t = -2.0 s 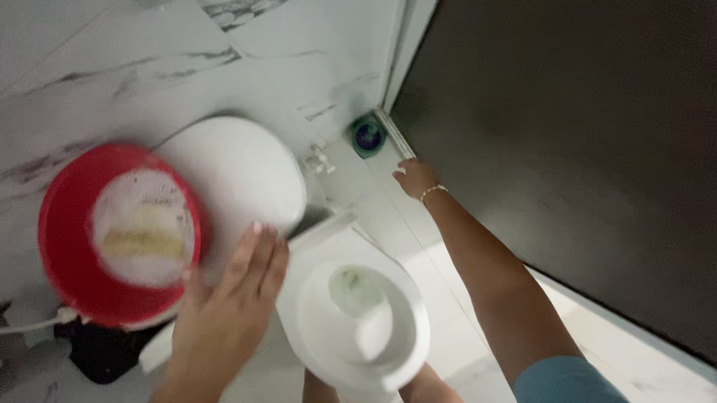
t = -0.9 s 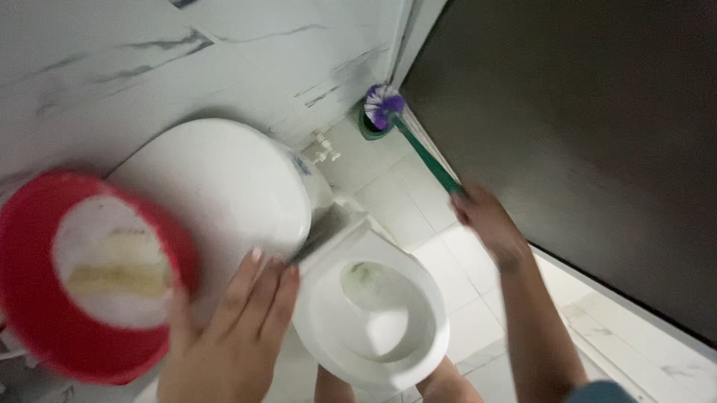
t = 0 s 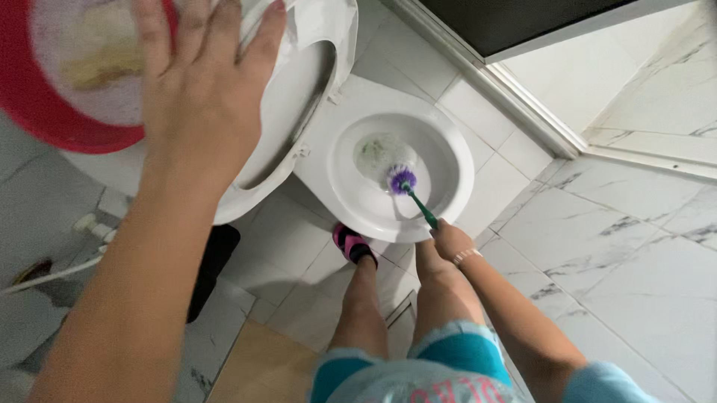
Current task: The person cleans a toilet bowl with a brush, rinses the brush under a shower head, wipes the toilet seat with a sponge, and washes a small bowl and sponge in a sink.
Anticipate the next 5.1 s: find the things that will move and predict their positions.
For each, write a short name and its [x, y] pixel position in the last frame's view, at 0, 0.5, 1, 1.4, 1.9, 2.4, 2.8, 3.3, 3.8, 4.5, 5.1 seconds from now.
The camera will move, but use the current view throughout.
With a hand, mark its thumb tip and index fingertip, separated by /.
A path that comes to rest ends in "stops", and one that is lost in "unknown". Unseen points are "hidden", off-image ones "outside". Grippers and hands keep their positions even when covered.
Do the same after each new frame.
green toilet brush with purple and white bristles: [417, 201] [395, 194] [403, 181] [387, 178] [381, 185] [361, 182] [360, 192] [386, 188] [365, 179] [373, 180] [427, 210]
white toilet seat with lid: [280, 112] [284, 85] [277, 76] [276, 76] [268, 72] [275, 90] [273, 96] [264, 85] [265, 83] [270, 80] [278, 109]
left hand: [235, 78]/[259, 36] [248, 69]/[266, 36] [239, 67]/[252, 33] [237, 69]/[255, 33] [231, 64]/[251, 25] [231, 68]/[248, 30] [229, 65]/[245, 26] [225, 71]/[243, 32] [227, 72]/[245, 31] [235, 67]/[248, 25] [220, 68]/[242, 65]
right hand: [432, 231]/[437, 229] [412, 212]/[413, 208] [416, 205]/[416, 191] [395, 197]/[397, 187] [391, 217]/[398, 204] [370, 219]/[373, 209] [378, 221]/[382, 214] [387, 210]/[390, 209] [361, 201]/[369, 198] [370, 202]/[379, 199] [434, 241]/[439, 234]

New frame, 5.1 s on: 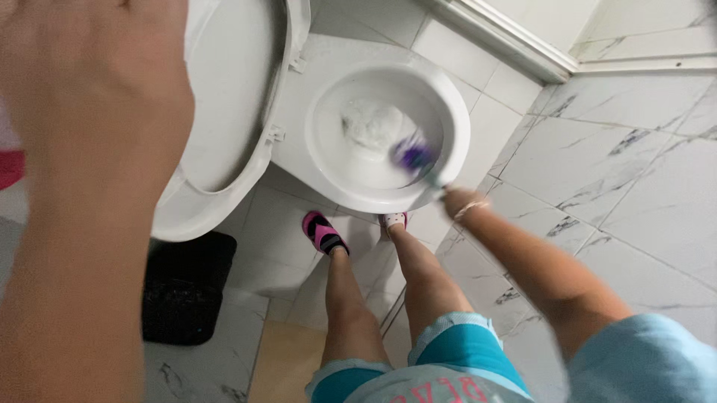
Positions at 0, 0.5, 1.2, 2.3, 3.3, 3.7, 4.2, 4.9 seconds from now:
green toilet brush with purple and white bristles: [428, 172] [449, 165] [347, 160] [349, 157] [384, 137] [367, 142] [388, 141] [390, 142]
white toilet seat with lid: [224, 84] [221, 106] [223, 98] [242, 92] [199, 92] [195, 86] [198, 90] [192, 102]
left hand: [118, 39]/[151, 27] [108, 50]/[143, 57] [108, 28]/[139, 3] [159, 62]/outside [242, 212]/[223, 208] [228, 206]/[209, 201] [225, 209]/[211, 205] [222, 210]/[214, 210]
right hand: [441, 204]/[444, 195] [439, 223]/[443, 212] [361, 152]/[362, 155] [369, 158]/[373, 166] [381, 166]/[385, 167] [369, 174]/[375, 168] [397, 175]/[406, 165] [413, 159]/[414, 158]

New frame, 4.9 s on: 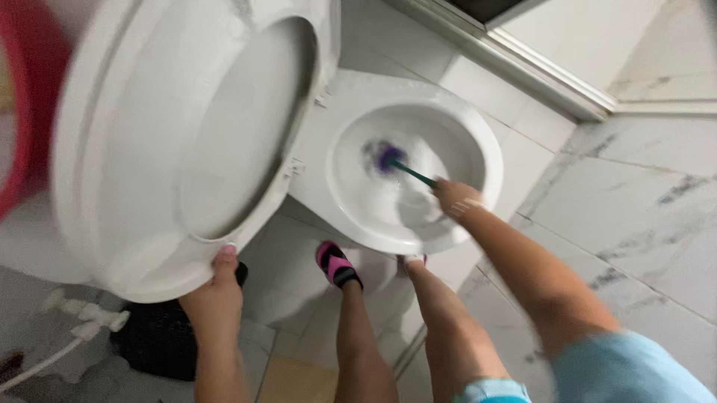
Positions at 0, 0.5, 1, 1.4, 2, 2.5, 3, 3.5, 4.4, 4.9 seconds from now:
green toilet brush with purple and white bristles: [411, 172] [478, 210] [477, 216] [417, 231] [371, 186] [392, 183] [451, 153] [400, 162] stops
white toilet seat with lid: [202, 129] [221, 122] [222, 119] [216, 122] [223, 116] [225, 129] [214, 122] [227, 125] [230, 124] [236, 108]
right hand: [436, 192]/[437, 190] [521, 218]/[514, 198] [518, 238]/[503, 210] [451, 261]/[443, 239] [395, 211]/[391, 207] [394, 202]/[402, 205] [492, 184]/[506, 189] [423, 210]/[417, 202] [396, 199]/[392, 205] [398, 188]/[395, 199]

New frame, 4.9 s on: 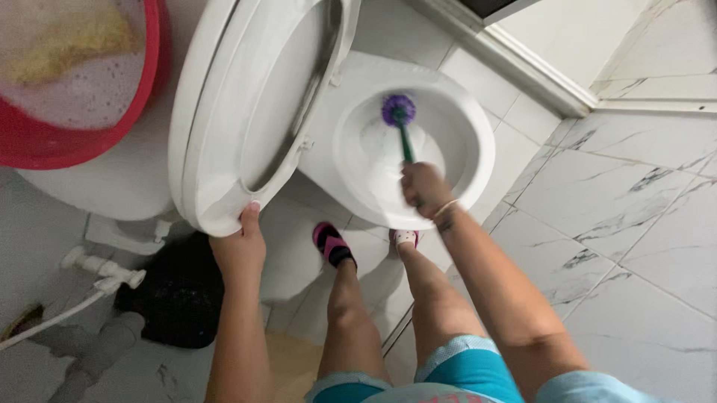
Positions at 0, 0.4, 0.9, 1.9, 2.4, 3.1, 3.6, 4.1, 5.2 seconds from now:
green toilet brush with purple and white bristles: [404, 141] [402, 143] [400, 147] [392, 145] [400, 142] [378, 154] [391, 149] [403, 146] [402, 139]
right hand: [401, 169]/[398, 178] [396, 187]/[393, 183] [399, 176]/[399, 185] [397, 167]/[400, 178] [399, 159]/[408, 163] [389, 183]/[386, 185] [390, 177]/[388, 180] [398, 178]/[390, 182] [405, 183]/[397, 179]

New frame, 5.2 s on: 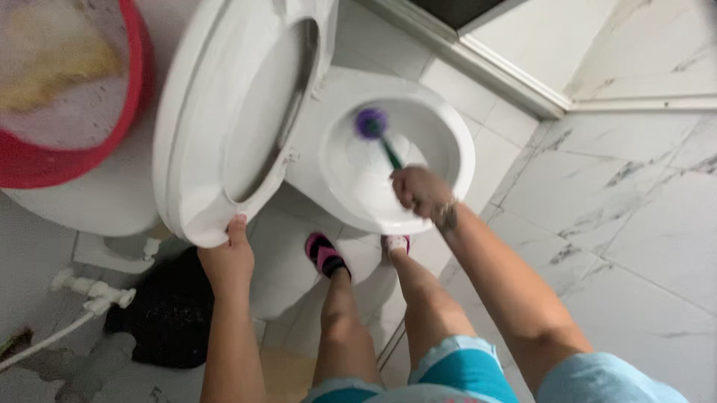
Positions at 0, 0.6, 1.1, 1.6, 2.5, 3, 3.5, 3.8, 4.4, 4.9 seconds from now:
green toilet brush with purple and white bristles: [388, 150] [376, 218] [423, 126] [472, 154] [491, 182] [386, 206] [406, 185] [474, 202] [481, 209] [381, 214]
white toilet seat with lid: [244, 106] [251, 105] [245, 110] [251, 116] [238, 114] [247, 116] [252, 112] [362, 147] [378, 153] [286, 105]
left hand: [240, 218]/[235, 220] [242, 221]/[237, 219] [242, 221]/[239, 221] [244, 223]/[239, 224] [249, 229]/[243, 229] [298, 268]/[288, 273] [252, 232]/[193, 228] [323, 272]/[301, 250] [350, 279]/[324, 248] [237, 241]/[207, 226]
right hand: [392, 192]/[384, 188] [402, 266]/[406, 259] [480, 133]/[482, 131] [515, 172]/[539, 170] [534, 196]/[553, 205] [411, 236]/[421, 245] [446, 219]/[450, 237] [518, 245]/[521, 262] [503, 235]/[505, 244] [408, 240]/[411, 249]

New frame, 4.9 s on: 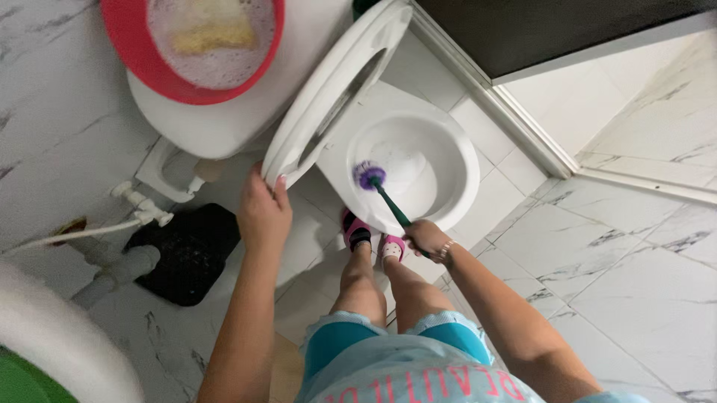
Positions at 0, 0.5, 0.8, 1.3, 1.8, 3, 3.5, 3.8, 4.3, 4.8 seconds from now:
green toilet brush with purple and white bristles: [389, 203] [399, 167] [458, 182] [394, 166] [405, 175] outside outside outside hidden hidden
white toilet seat with lid: [336, 95] [314, 94] [300, 76] [300, 76] [300, 76] [300, 76] [300, 76] hidden hidden hidden
left hand: [282, 180]/[263, 164] [275, 187]/[254, 175] [297, 207]/[264, 189] [306, 225]/[277, 209] [317, 237]/[294, 220] outside outside unknown
right hand: [406, 229]/[405, 237] [421, 205]/[427, 206] [473, 212]/[471, 214] [399, 188]/[397, 188] [409, 205]/[408, 211] outside outside outside unknown

